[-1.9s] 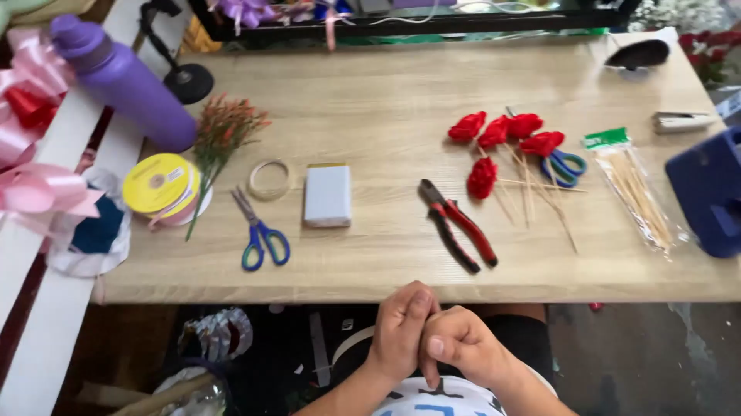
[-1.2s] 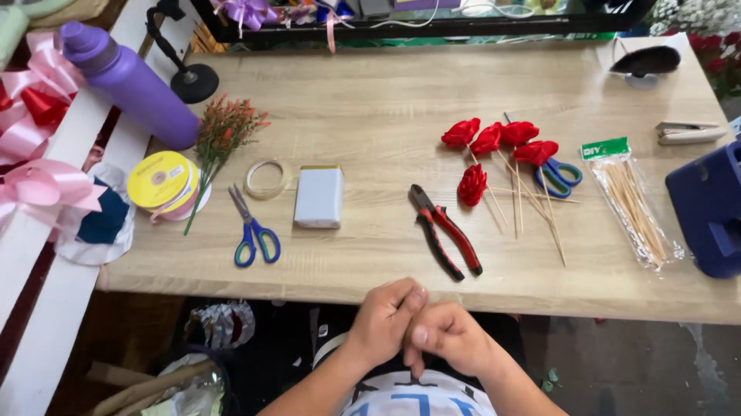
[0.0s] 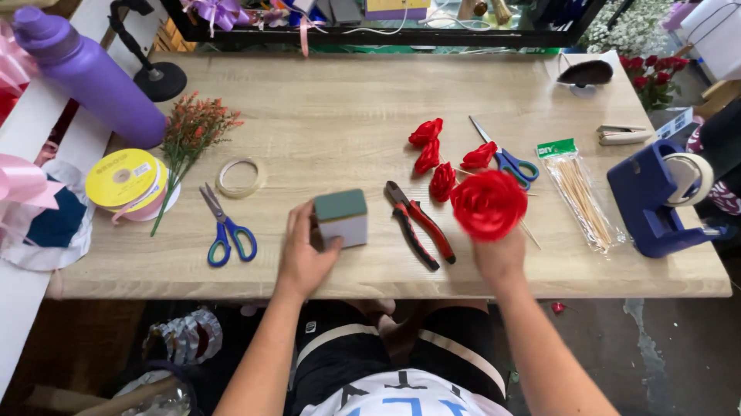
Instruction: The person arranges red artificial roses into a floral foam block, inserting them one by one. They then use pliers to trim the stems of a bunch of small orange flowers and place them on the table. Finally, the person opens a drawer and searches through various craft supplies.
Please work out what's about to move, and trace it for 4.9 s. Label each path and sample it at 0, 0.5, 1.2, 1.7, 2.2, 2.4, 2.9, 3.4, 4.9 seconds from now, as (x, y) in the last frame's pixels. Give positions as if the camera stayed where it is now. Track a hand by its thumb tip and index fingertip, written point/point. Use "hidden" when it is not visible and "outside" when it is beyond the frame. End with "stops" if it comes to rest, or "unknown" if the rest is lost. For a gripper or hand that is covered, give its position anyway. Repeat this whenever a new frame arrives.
green floral foam block with pale wrap: (342, 218) (345, 216) (345, 229) (347, 228) (344, 229) (357, 222) (366, 213) (380, 224) (388, 226)
red and black pliers: (415, 222) (415, 222) (415, 222) (423, 186) (518, 162) (570, 175) (558, 191) stops
red satin rose on a stick: (489, 205) (429, 207) (418, 207) (340, 197) (466, 129) (504, 142) (609, 114) (440, 149) (429, 143)
left hand: (342, 247)/(319, 202) (344, 242)/(321, 197) (358, 248)/(308, 205) (353, 247)/(323, 212) (347, 246)/(320, 214) (359, 240)/(339, 210) (369, 235)/(343, 183) (382, 249)/(372, 205) (388, 250)/(376, 197)
right hand: (471, 210)/(477, 203) (407, 237)/(416, 223) (418, 231)/(427, 209) (416, 222)/(413, 216) (522, 206)/(522, 207) (569, 210)/(565, 203) (566, 202)/(539, 196) (433, 218)/(428, 216) (390, 197)/(390, 188)

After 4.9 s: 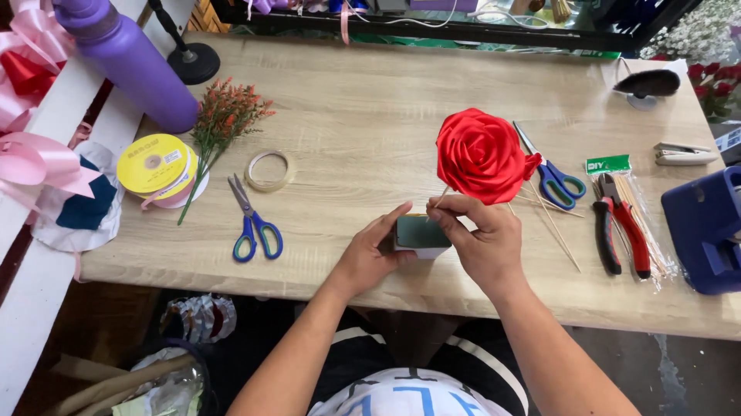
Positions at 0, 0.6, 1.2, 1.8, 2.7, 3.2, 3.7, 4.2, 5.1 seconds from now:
red satin rose on a stick: (480, 156) (466, 166) (471, 159) (465, 156) (455, 170) (454, 170) (458, 171) (459, 171) (449, 169)
right hand: (431, 209)/(432, 201) (435, 213)/(436, 199) (434, 209)/(434, 199) (429, 209)/(430, 201) (426, 219)/(431, 206) (435, 222)/(447, 200) (431, 220)/(434, 208) (429, 219)/(433, 212) (516, 186)/(515, 179)

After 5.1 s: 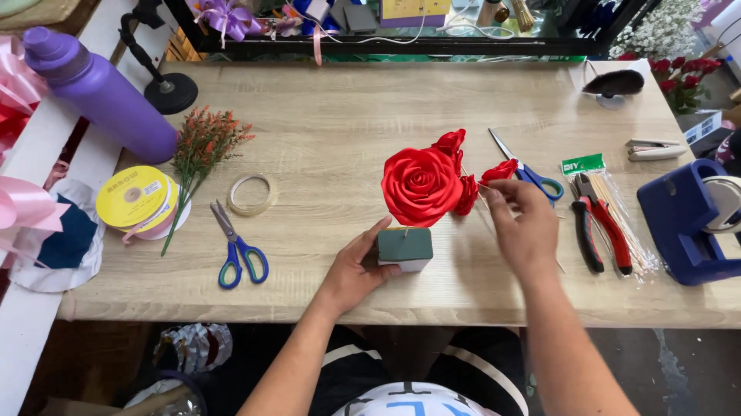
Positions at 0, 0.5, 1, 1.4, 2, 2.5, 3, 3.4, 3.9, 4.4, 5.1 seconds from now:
red satin rose on a stick: (449, 142) (449, 142) (503, 84) (510, 29) (581, 181) (545, 175) (516, 185) (499, 200) (500, 195) (499, 195) (517, 210)
red satin rose on a stick: (455, 161) (455, 161) (514, 178) hidden hidden hidden hidden hidden hidden hidden hidden
right hand: (492, 193)/(491, 186) (495, 211)/(493, 202) (520, 203)/(517, 200) (506, 168)/(505, 142) (453, 232)/(458, 224) (448, 229)/(451, 221) (437, 232)/(442, 229) (428, 235)/(432, 234) (428, 235)/(431, 233) (430, 237)/(432, 235) (421, 271)/(433, 236)

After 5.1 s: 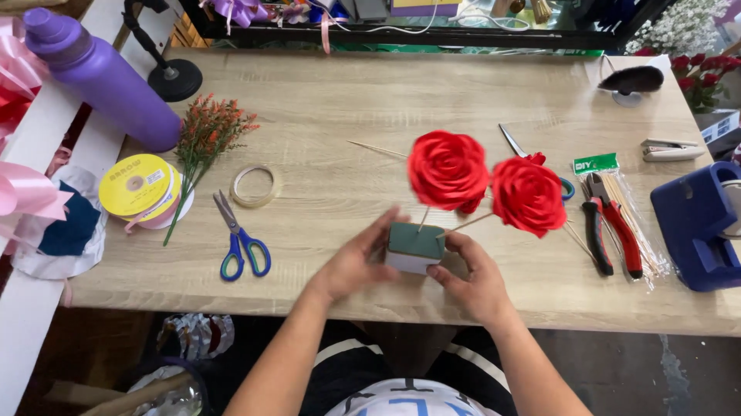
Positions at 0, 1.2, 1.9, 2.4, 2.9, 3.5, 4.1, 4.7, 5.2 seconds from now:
red satin rose on a stick: (528, 196) (528, 196) (528, 196) (528, 196) (528, 196) (528, 196) (528, 196) (528, 196) (529, 215)
red satin rose on a stick: hidden (338, 192) (338, 159) (350, 164) (354, 178) (352, 210) (357, 221) (359, 212) (359, 212)
left hand: (403, 285)/(397, 210) (363, 219)/(361, 207) (393, 217)/(392, 209) (395, 217)/(394, 209) (399, 227)/(395, 219) (399, 241)/(397, 234) (400, 248)/(397, 231) (413, 279)/(403, 234) (415, 280)/(407, 239)
right hand: (425, 270)/(439, 234) (426, 273)/(445, 242) (426, 274)/(445, 243) (425, 275)/(443, 244) (426, 276)/(442, 245) (430, 277)/(442, 245) (432, 278)/(444, 245) (449, 253)/(455, 234) (448, 247)/(451, 245)

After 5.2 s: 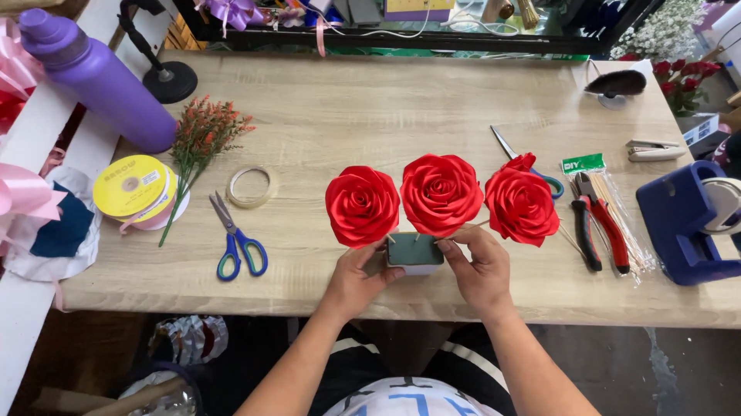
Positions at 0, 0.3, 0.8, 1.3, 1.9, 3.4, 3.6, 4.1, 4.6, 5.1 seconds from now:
green floral foam block with pale wrap: (415, 253) (414, 253) (408, 242) (393, 220) (385, 221) hidden hidden hidden hidden hidden
red satin rose on a stick: (521, 207) (473, 158) stops
red satin rose on a stick: hidden hidden (459, 197) (591, 231) (440, 227) (391, 230) (391, 233) (382, 229) stops
red satin rose on a stick: (521, 163) (521, 163) (521, 163) (521, 163) (521, 163) (521, 163) (521, 163) (521, 163) (533, 145) (555, 256)
left hand: (411, 276)/(403, 236) (409, 278)/(398, 237) (402, 265)/(388, 221) (384, 240)/(373, 205) (391, 245)/(370, 205) (388, 242)/(377, 204) (388, 242)/(380, 206) (383, 239)/(384, 210) stops
right hand: (442, 242)/(445, 241) (438, 240)/(447, 232) (509, 217)/(516, 212) (502, 244)/(495, 233) (407, 233)/(416, 233) (391, 235)/(399, 238) (392, 235)/(397, 230) (546, 202)/(551, 188) (561, 198)/(559, 193) (456, 246)/(465, 236)

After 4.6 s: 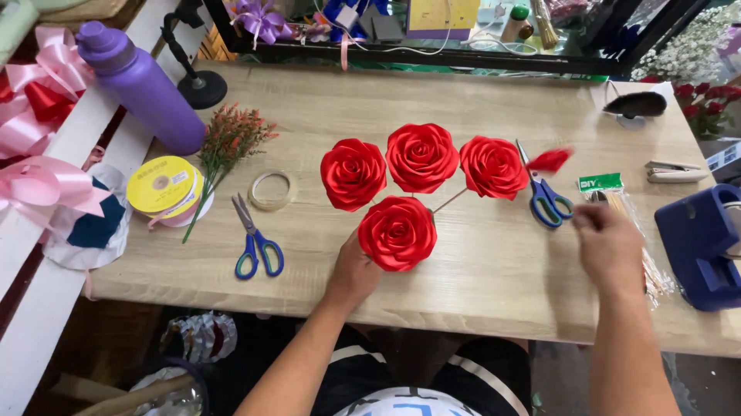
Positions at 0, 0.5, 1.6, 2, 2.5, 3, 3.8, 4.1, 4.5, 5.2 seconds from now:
green floral foam block with pale wrap: hidden hidden hidden hidden hidden hidden (413, 246) (417, 257) (427, 234) (428, 232)
red satin rose on a stick: (549, 161) (567, 260) (473, 229) (473, 229) (468, 232) stops
left hand: (392, 245)/(399, 221) (393, 247)/(399, 218) (392, 241)/(401, 220) (391, 241)/(400, 221) (394, 241)/(399, 223) (403, 244)/(399, 217) (403, 244)/(387, 225) (412, 245)/(394, 217) (406, 243)/(402, 223) (402, 245)/(403, 228)
right hand: (576, 216)/(575, 210) (469, 256)/(479, 246) (425, 225)/(435, 215) (428, 224)/(439, 214) (429, 223)/(439, 214) (436, 238)/(446, 230) (431, 235)/(438, 224) (431, 235)/(444, 218) (428, 236)/(442, 217) (454, 247)/(467, 230)

